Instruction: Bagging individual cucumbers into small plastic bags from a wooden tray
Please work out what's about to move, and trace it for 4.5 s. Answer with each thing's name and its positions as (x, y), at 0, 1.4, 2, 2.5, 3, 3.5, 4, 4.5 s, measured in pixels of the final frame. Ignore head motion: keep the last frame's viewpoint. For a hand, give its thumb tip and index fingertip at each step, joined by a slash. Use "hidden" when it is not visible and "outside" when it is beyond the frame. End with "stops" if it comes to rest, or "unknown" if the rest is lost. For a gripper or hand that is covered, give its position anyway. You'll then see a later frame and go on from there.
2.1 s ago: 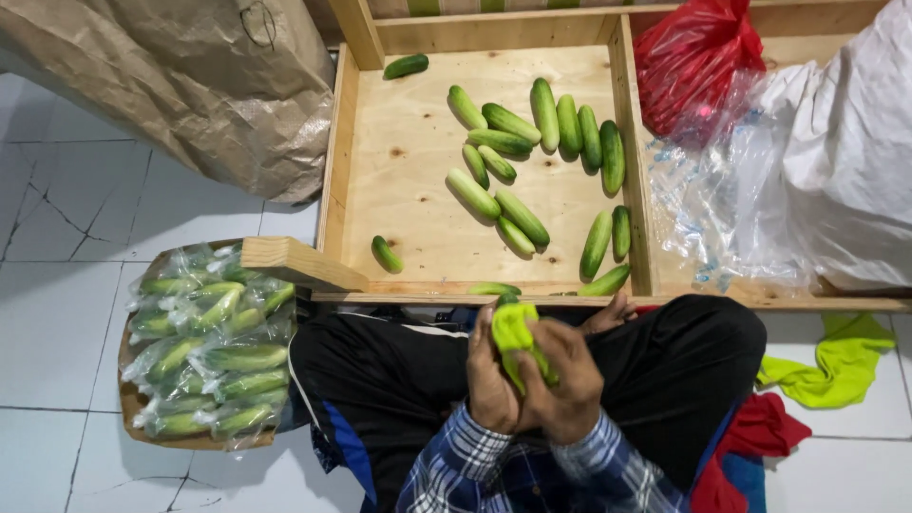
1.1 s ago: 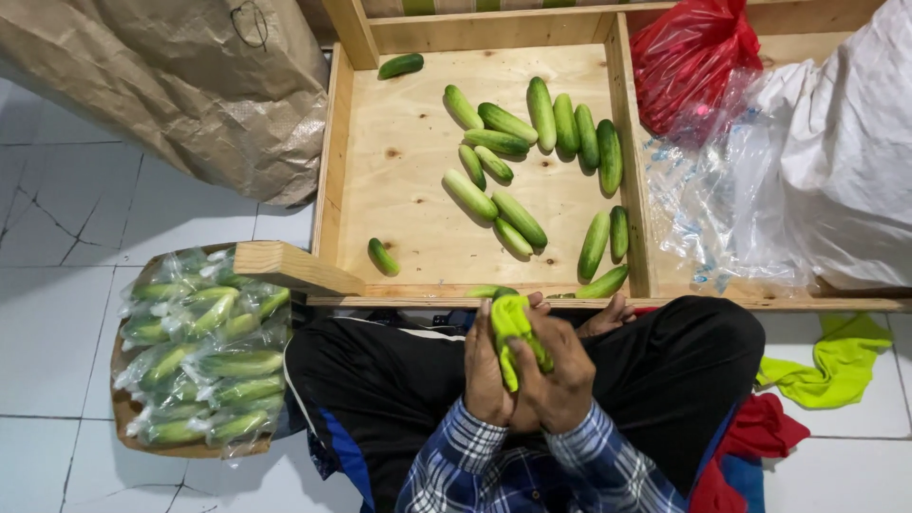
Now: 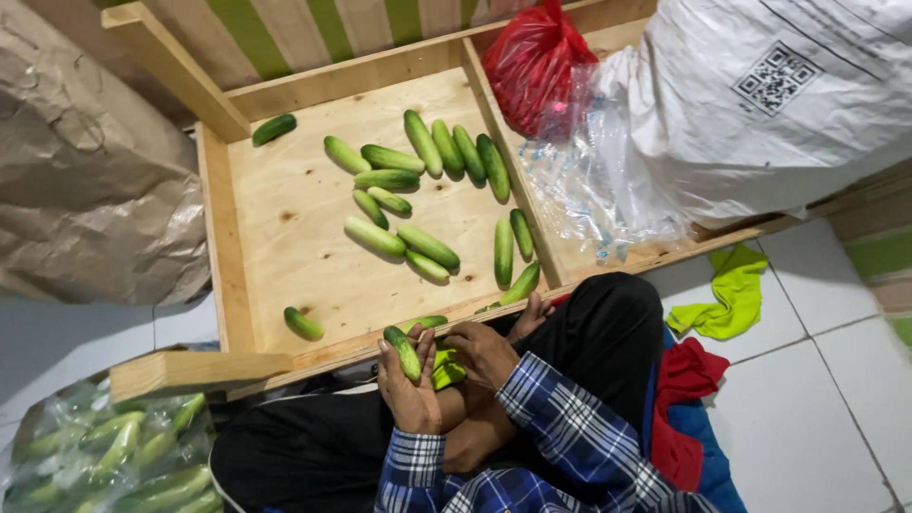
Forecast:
small green cucumber: (403, 353) (539, 202) (543, 200) (539, 206) (495, 227) (409, 275) (384, 296) (390, 299)
small clear plastic bag: hidden hidden hidden (561, 184) (506, 187) (429, 245) (411, 274) (418, 264)
left hand: (384, 345)/(398, 332) (553, 198)/(540, 200) (560, 196)/(542, 201) (549, 197)/(541, 200) (501, 201)/(496, 215) (428, 254)/(410, 258) (404, 289)/(398, 285) (410, 292)/(405, 290)
right hand: (453, 357)/(445, 344) (555, 216)/(542, 171) (553, 209)/(549, 207) (571, 192)/(576, 187) (533, 247)/(527, 204) (468, 271)/(468, 242) (451, 275)/(438, 250) (457, 279)/(455, 267)

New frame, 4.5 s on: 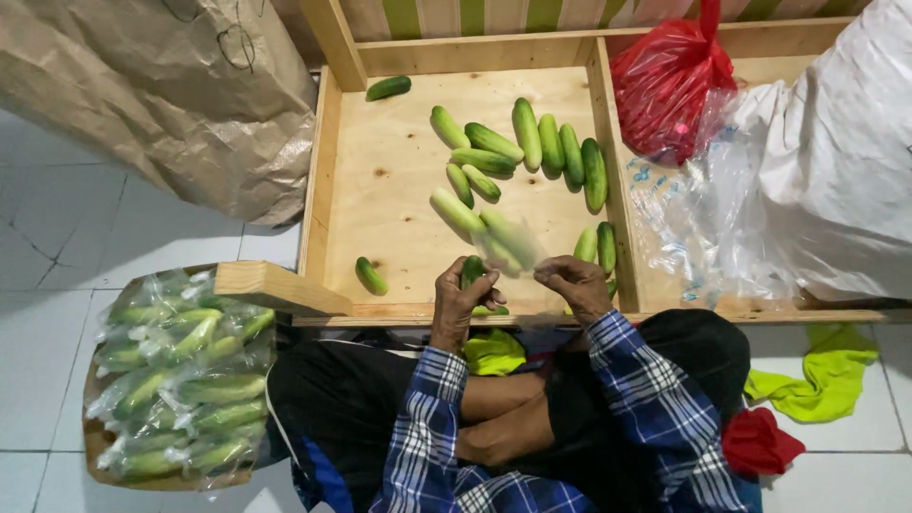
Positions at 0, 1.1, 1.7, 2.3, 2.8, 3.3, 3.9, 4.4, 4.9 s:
small green cucumber: (475, 276) (532, 288) (557, 285) (547, 290) (541, 296) (545, 299) (501, 298) (492, 308) (486, 309)
small clear plastic bag: (509, 251) (505, 253) (482, 268) (480, 281) (479, 273) (472, 275) (469, 289) (491, 296) (489, 300)
left hand: (497, 276)/(491, 272) (534, 293)/(521, 259) (500, 299)/(498, 280) (505, 302)/(510, 297) (487, 295)/(484, 296) (469, 281)/(468, 277) (483, 284)/(488, 277) (477, 285)/(483, 269) (466, 278)/(469, 269)
right hand: (540, 276)/(541, 264) (540, 280)/(537, 273) (529, 282)/(540, 266) (522, 294)/(530, 273) (516, 297)/(523, 280) (548, 297)/(548, 273) (492, 308)/(498, 287) (508, 307)/(511, 304) (512, 313)/(520, 318)

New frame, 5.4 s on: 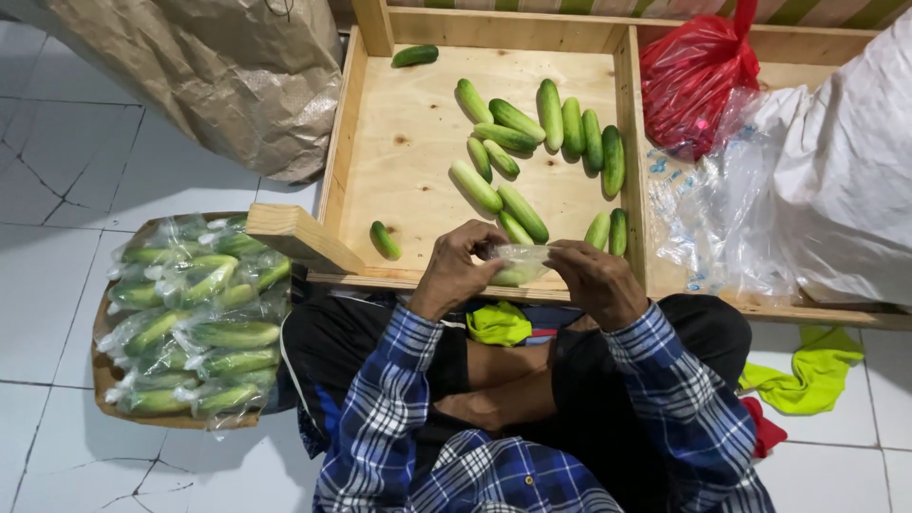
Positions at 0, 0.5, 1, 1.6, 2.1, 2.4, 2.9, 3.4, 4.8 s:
left hand: (506, 261)/(507, 241) (501, 241)/(514, 243) (489, 247)/(500, 245) (493, 243)/(498, 252) (501, 255)/(497, 250) (508, 255)/(499, 259) (515, 245)/(507, 236) (528, 261)/(529, 253) (513, 261)/(526, 240)
right hand: (547, 259)/(545, 255) (561, 246)/(561, 238) (553, 250)/(549, 242) (534, 257)/(537, 240) (544, 252)/(545, 244) (535, 250)/(540, 245) (527, 260)/(530, 253) (526, 267)/(536, 242) (525, 265)/(527, 255)

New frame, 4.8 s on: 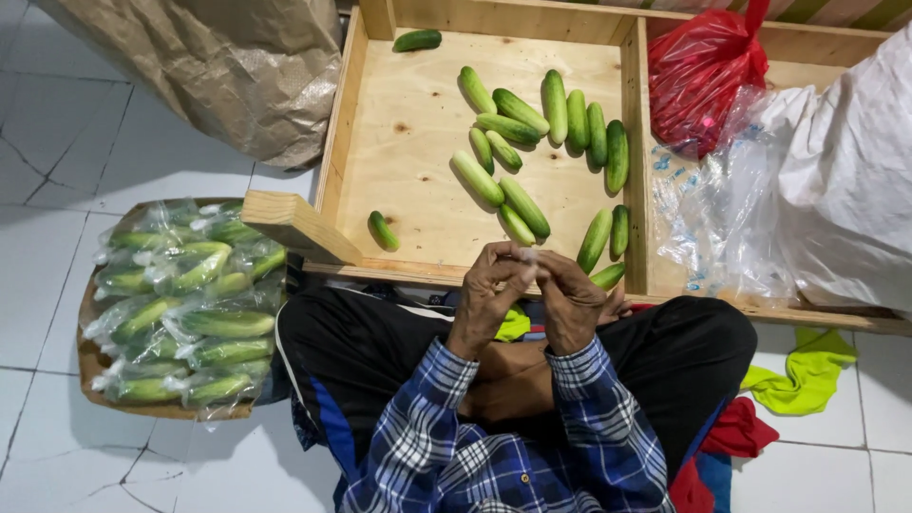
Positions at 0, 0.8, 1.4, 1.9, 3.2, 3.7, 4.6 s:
small green cucumber: hidden hidden hidden hidden (486, 268) (484, 268) (480, 250)
small clear plastic bag: (526, 261) (525, 261) (534, 252) (527, 251) (494, 283) (486, 281) (490, 265)
left hand: (518, 258)/(532, 237) (516, 255)/(521, 242) (526, 252)/(535, 259) (520, 244)/(527, 257) (487, 288)/(514, 281) (483, 298)/(494, 289) (495, 281)/(496, 273)
right hand: (530, 262)/(532, 253) (519, 264)/(530, 244) (542, 241)/(537, 230) (522, 250)/(526, 233) (519, 326)/(520, 322) (509, 332)/(515, 328) (512, 321)/(514, 314)

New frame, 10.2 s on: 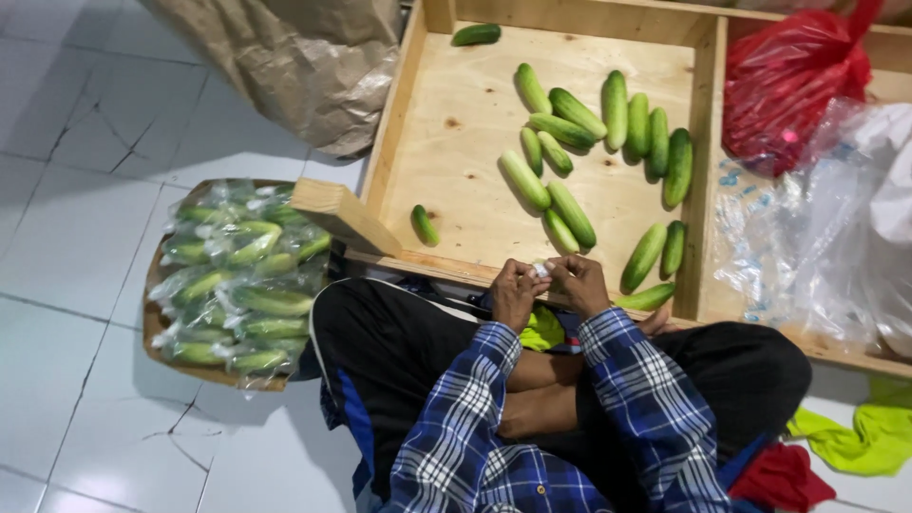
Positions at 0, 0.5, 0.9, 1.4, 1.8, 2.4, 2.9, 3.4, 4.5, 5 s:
small green cucumber: hidden hidden hidden (525, 302) (435, 313) (253, 303) (252, 311) hidden (228, 292) (228, 292)
small clear plastic bag: (542, 272) (560, 270) (551, 274) (517, 298) (422, 308) (247, 303) (243, 307) hidden (228, 286) (228, 286)
left hand: (534, 269)/(537, 271) (552, 269)/(549, 273) (528, 276)/(532, 278) (471, 295)/(477, 296) (359, 315)/(362, 311) (197, 328)/(203, 327) (183, 296)/(189, 300) (249, 280)/(212, 275) (372, 297)/(374, 285) (539, 255)/(545, 244)
right hand: (546, 265)/(548, 265) (558, 283)/(559, 246) (556, 290)/(557, 252) (534, 303)/(541, 274) (445, 308)/(450, 288) (273, 320)/(275, 289) (241, 338)/(232, 296) (251, 331)/(244, 294) (395, 315)/(379, 315) (564, 237)/(565, 229)

